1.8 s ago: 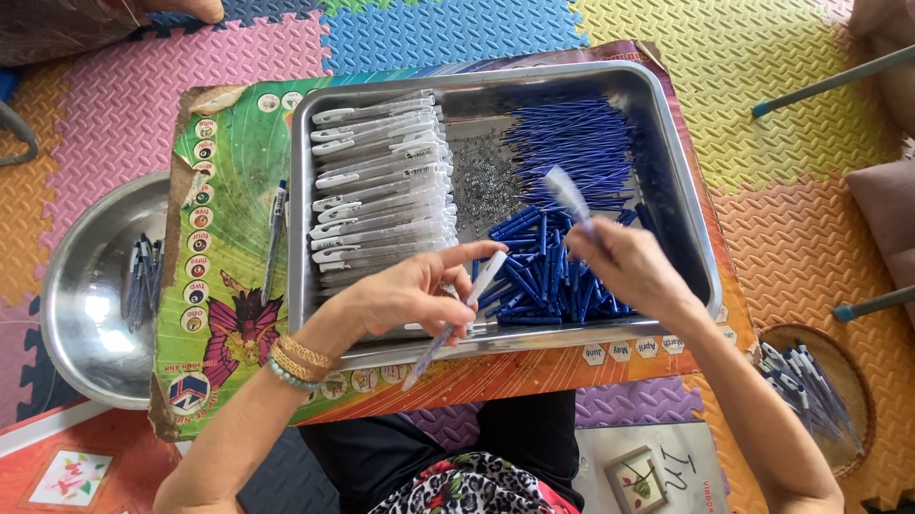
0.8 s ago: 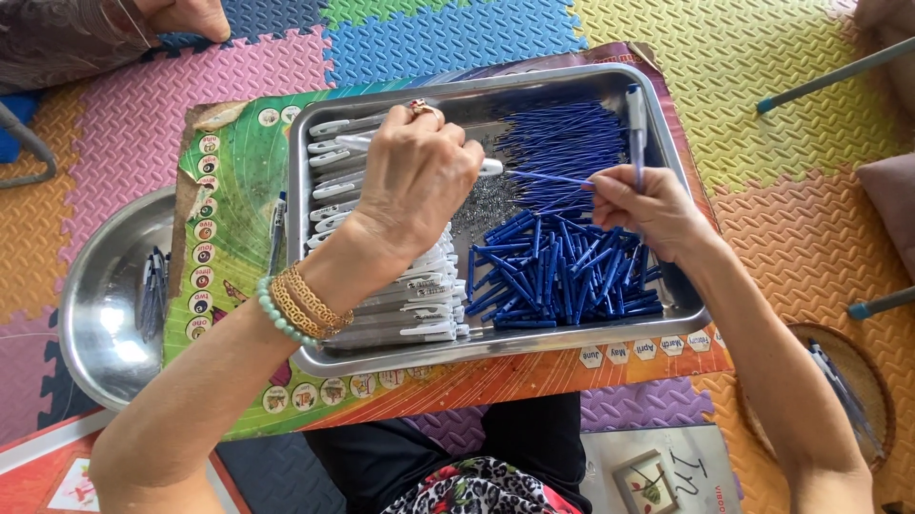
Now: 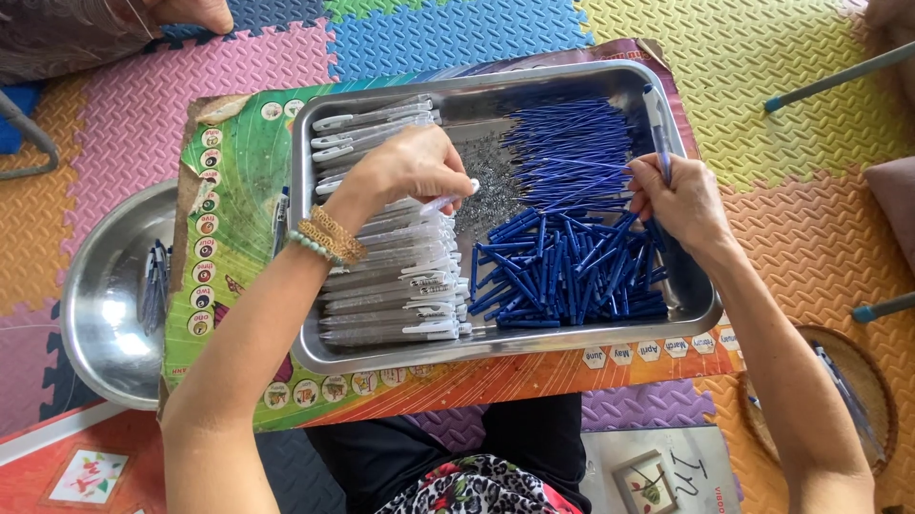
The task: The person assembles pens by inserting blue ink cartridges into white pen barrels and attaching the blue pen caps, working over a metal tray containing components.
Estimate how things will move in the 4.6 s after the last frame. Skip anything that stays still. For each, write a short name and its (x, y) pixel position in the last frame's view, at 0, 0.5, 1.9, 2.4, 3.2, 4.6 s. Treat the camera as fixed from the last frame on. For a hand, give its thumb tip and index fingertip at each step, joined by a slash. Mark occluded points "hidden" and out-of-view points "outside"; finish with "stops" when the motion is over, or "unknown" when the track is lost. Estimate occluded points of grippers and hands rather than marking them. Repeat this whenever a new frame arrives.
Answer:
white and clear pen with blue button: (659, 140) (624, 148) (614, 182) (684, 192) (611, 231) (631, 187)
white and clear pen barrel: (446, 198) (394, 202) (398, 338) stops
white and clear pen barrel: (280, 226) hidden (280, 231) (253, 210) (476, 265) (501, 270)
blue plastic pen plunger: hidden hidden hidden (227, 132) (493, 186) (535, 195)
left hand: (461, 196)/(462, 203) (397, 204)/(379, 141) (284, 260)/(273, 236) (281, 220)/(275, 205) (482, 266)/(497, 225) (509, 271)/(528, 235)
right hand: (630, 162)/(624, 179) (624, 168)/(624, 160) (595, 199)/(583, 193) (638, 190)/(607, 217) (510, 239)/(521, 228) (560, 192)/(536, 175)

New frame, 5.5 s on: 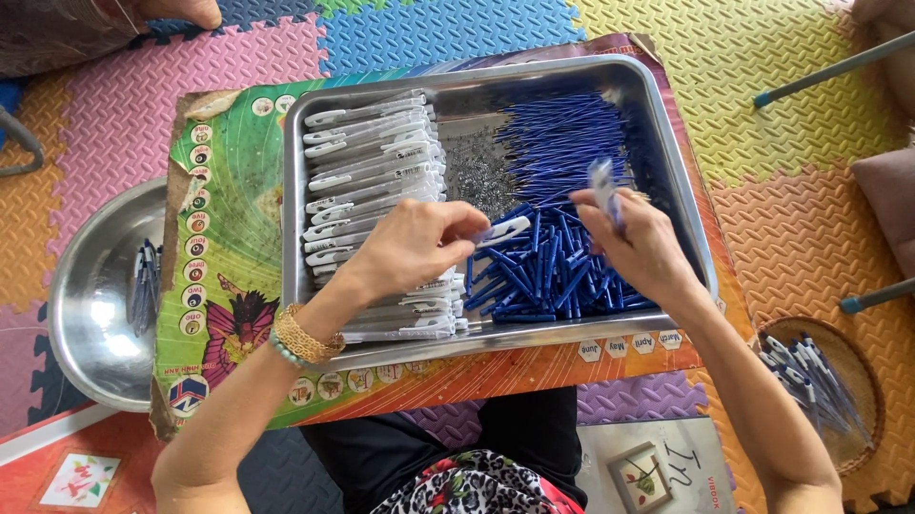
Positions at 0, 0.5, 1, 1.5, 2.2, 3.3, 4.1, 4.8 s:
white and clear pen with blue button: (608, 197) (577, 157) (574, 157) (586, 155) (593, 157) (460, 174) (579, 153) (601, 153)
white and clear pen barrel: (483, 237) (455, 209) (423, 178) (388, 144) (253, 217) (312, 227) (402, 128) (387, 214)
thin blue ink cartridge: hidden hidden hidden hidden hidden (395, 218) (517, 184) hidden
left hand: (473, 244)/(493, 225) (495, 187)/(501, 189) (507, 188)/(497, 188) (370, 159)/(366, 144) (218, 206)/(222, 222) (320, 228)/(353, 217) (433, 172)/(435, 175) (372, 246)/(384, 212)
right hand: (582, 218)/(583, 214) (541, 172)/(522, 190) (536, 175)/(516, 196) (548, 175)/(523, 182) (556, 173)/(532, 174) (427, 202)/(406, 207) (556, 182)/(550, 172) (593, 172)/(592, 156)

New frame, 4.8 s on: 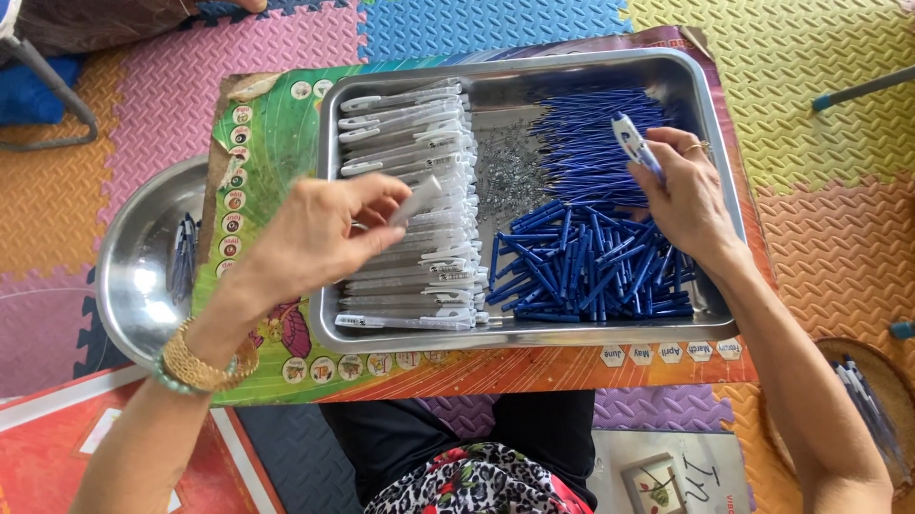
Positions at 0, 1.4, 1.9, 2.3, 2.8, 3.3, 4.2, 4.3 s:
white and clear pen with blue button: (640, 151) (461, 339) (587, 250) (602, 253) (596, 248) (601, 248) (646, 104) (706, 81)
white and clear pen barrel: (415, 203) (409, 305) stops
white and clear pen barrel: hidden hidden (274, 224) (403, 236) (474, 250) (482, 246) (486, 296) (480, 301)
blue plastic pen plunger: hidden hidden (264, 164) (405, 162) (489, 177) (492, 175) (554, 196) (595, 158)
left hand: (399, 234)/(412, 201) (321, 242)/(319, 232) (286, 240)/(284, 215) (419, 254)/(412, 202) (489, 259)/(492, 215) (497, 257)/(495, 219) (504, 305)/(525, 235) (497, 308)/(521, 237)
right hand: (630, 171)/(630, 154) (496, 315)/(460, 316) (532, 266)/(516, 270) (502, 245)/(500, 258) (492, 238)/(502, 228) (498, 230)/(506, 228) (596, 140)/(585, 165) (644, 117)/(625, 140)

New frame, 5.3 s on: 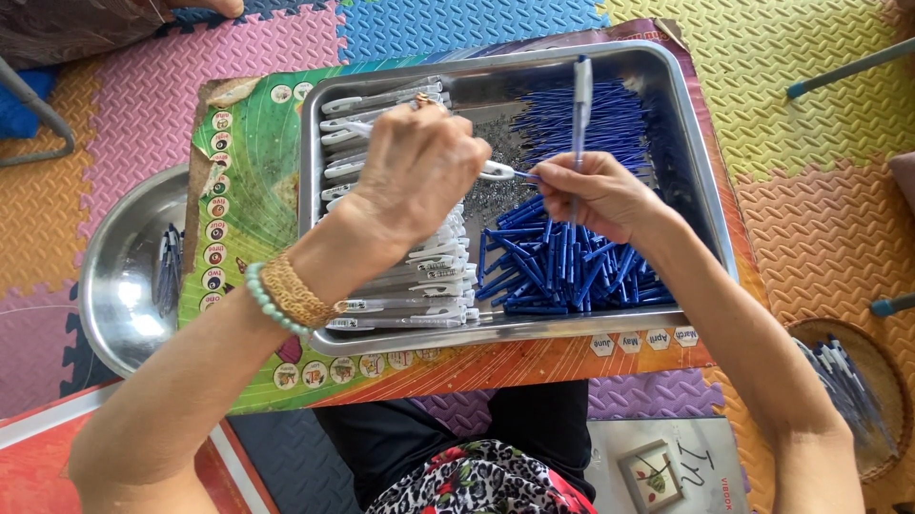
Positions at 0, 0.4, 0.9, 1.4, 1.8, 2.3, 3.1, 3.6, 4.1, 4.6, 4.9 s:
white and clear pen with blue button: (579, 131) (605, 130) (605, 139) (600, 145) (667, 111) (656, 126) (661, 134) (706, 138) (585, 200) (585, 231) (576, 239)
white and clear pen barrel: (429, 154) (395, 120) (382, 231) (372, 291) stops
white and clear pen barrel: hidden hidden hidden hidden hidden hidden (297, 217) (241, 208) (422, 245) (451, 257) (459, 258)
white and clear pen barrel: hidden hidden hidden hidden hidden hidden (301, 207) (276, 249) stops
white and clear pen with blue button: hidden hidden hidden hidden hidden hidden (304, 216) (295, 282) hidden hidden hidden
thin blue ink cartridge: (526, 176) (551, 175) hidden hidden hidden hidden hidden hidden hidden hidden hidden
blue plastic pen plunger: hidden hidden hidden hidden hidden hidden hidden (227, 138) (426, 163) (455, 189) (462, 188)
left hand: (441, 163)/(452, 167) (451, 157)/(440, 160) (383, 235)/(351, 181) (392, 259)/(389, 242) (486, 196)/(490, 216) (276, 186)/(273, 155) (293, 249)/(294, 226) (258, 249)/(256, 220) (432, 283)/(421, 200) (462, 273)/(461, 217) (469, 274)/(470, 219)
right hand: (545, 168)/(539, 174) (581, 164)/(579, 167) (581, 166)/(580, 171) (577, 172)/(572, 177) (619, 156)/(617, 165) (640, 146)/(636, 136) (636, 151)/(634, 151) (665, 146)/(633, 175) (483, 235)/(494, 221) (469, 237)/(485, 228) (470, 246)/(484, 236)

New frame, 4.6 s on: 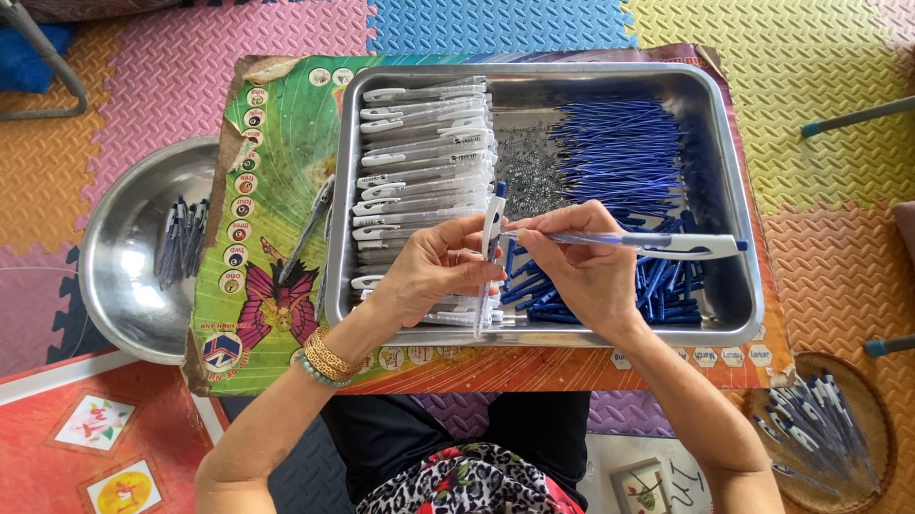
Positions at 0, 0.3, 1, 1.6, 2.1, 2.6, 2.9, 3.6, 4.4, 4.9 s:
white and clear pen with blue button: (636, 244) (623, 251) (571, 339) (636, 127) (589, 217) (700, 113) (716, 117) (723, 128) (607, 176) (620, 149)
white and clear pen barrel: (489, 257) (497, 258) (505, 260) (537, 308) (489, 321) (525, 244) (517, 177) (483, 147) (439, 281) (415, 275)
blue plastic pen plunger: (500, 190) (508, 190) (521, 188) (580, 224) hidden hidden hidden hidden hidden hidden
thin blue ink cartridge: hidden hidden hidden hidden (555, 228) (591, 190) (617, 170) hidden hidden hidden
left hand: (500, 274)/(501, 218) (507, 276)/(510, 222) (518, 264)/(518, 223) (540, 320)/(564, 246) (491, 330)/(523, 256) (497, 262)/(530, 209) (479, 179)/(486, 181) (458, 171)/(448, 115) (399, 267)/(402, 251) (320, 244)/(316, 220)
right hand: (516, 239)/(533, 231) (514, 248)/(529, 239) (516, 264)/(521, 272) (608, 178)/(592, 195) (603, 247)/(606, 243) (640, 152)/(625, 164) (665, 141)/(652, 155) (680, 159)/(669, 170) (625, 193)/(625, 180) (626, 167)/(650, 173)

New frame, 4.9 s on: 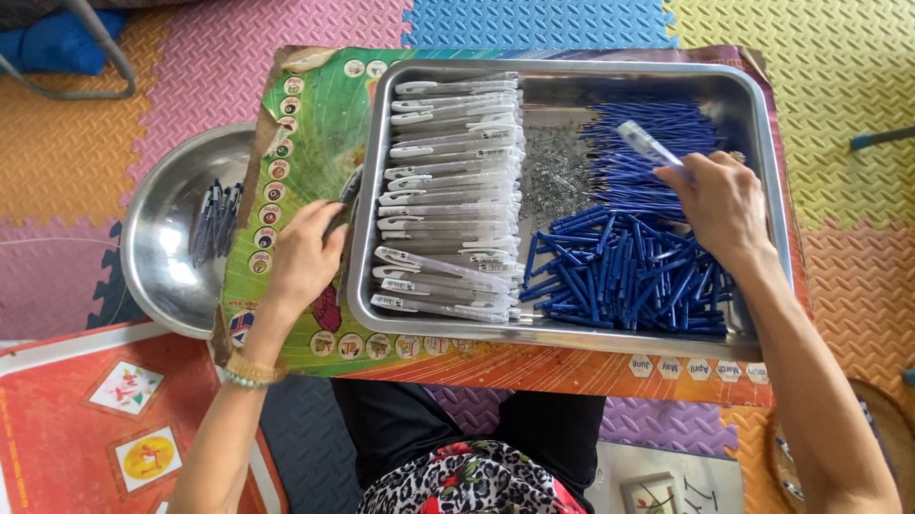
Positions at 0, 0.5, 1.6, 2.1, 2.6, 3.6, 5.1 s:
white and clear pen with blue button: (655, 151) (739, 137) (707, 258) (620, 358) (714, 213) (691, 168) (685, 164)
white and clear pen barrel: (343, 203) (346, 210) (577, 257) (570, 252) (565, 290) (554, 212) (434, 255)
left hand: (347, 231)/(344, 207) (352, 235)/(337, 202) (582, 269)/(590, 219) (584, 259)/(584, 216) (570, 302)/(597, 250) (530, 216)/(553, 208) (420, 245)/(381, 209)
right hand: (660, 170)/(685, 178) (698, 165)/(670, 205) (598, 240)/(615, 231) (577, 260)/(577, 263) (627, 230)/(609, 232) (652, 203)/(627, 193) (660, 187)/(655, 187)

